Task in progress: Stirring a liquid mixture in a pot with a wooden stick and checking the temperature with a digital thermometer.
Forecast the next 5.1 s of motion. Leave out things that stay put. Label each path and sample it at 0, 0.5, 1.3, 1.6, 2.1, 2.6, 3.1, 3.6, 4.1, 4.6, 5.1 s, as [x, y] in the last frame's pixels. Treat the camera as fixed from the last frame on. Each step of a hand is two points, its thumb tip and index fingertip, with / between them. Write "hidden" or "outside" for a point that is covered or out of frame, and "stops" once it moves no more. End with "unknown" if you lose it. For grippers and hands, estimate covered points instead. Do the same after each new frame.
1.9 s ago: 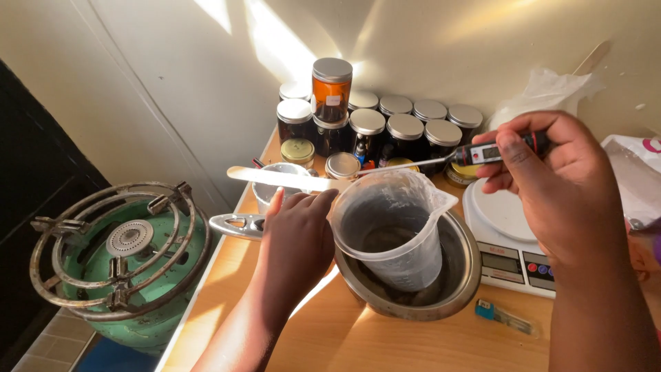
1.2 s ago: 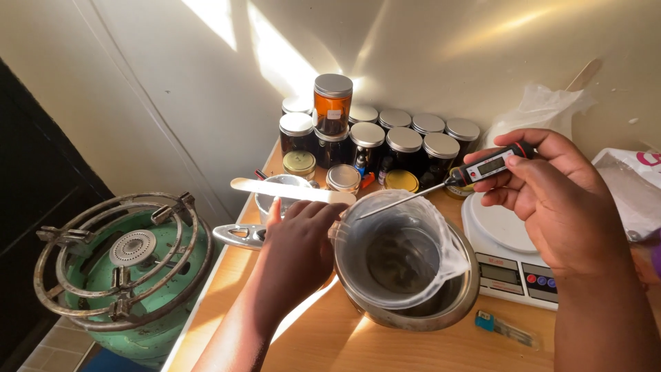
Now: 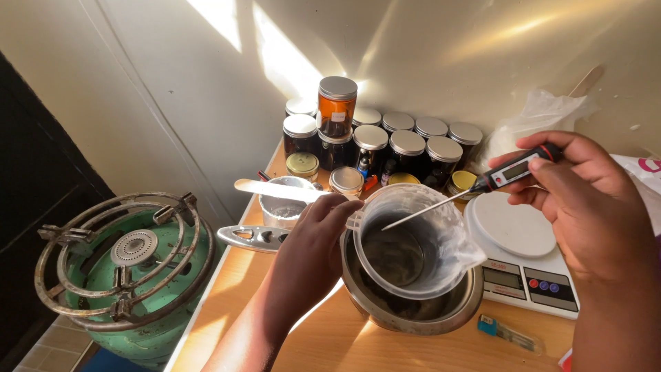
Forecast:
digital probe thermometer: [494, 180] [455, 200] [428, 217] [434, 212] [432, 214] [429, 223] stops
right hand: [534, 163]/[522, 151] [483, 191]/[482, 175] [443, 198]/[434, 180] [446, 194]/[438, 181] [446, 193]/[440, 182] [435, 205]/[430, 184] [433, 208]/[426, 187] stops

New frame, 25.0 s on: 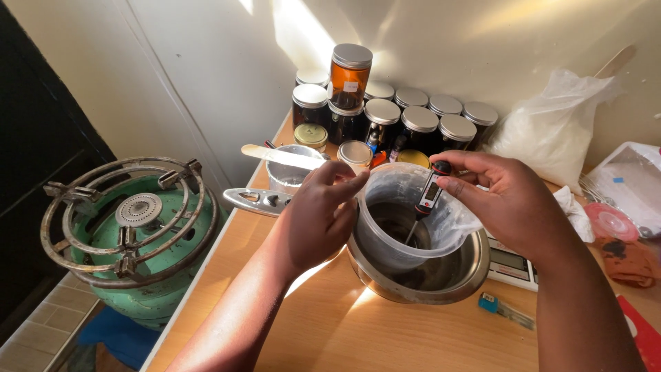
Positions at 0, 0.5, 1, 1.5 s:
left hand: [348, 202]/[371, 173] [396, 253]/[377, 174] stops

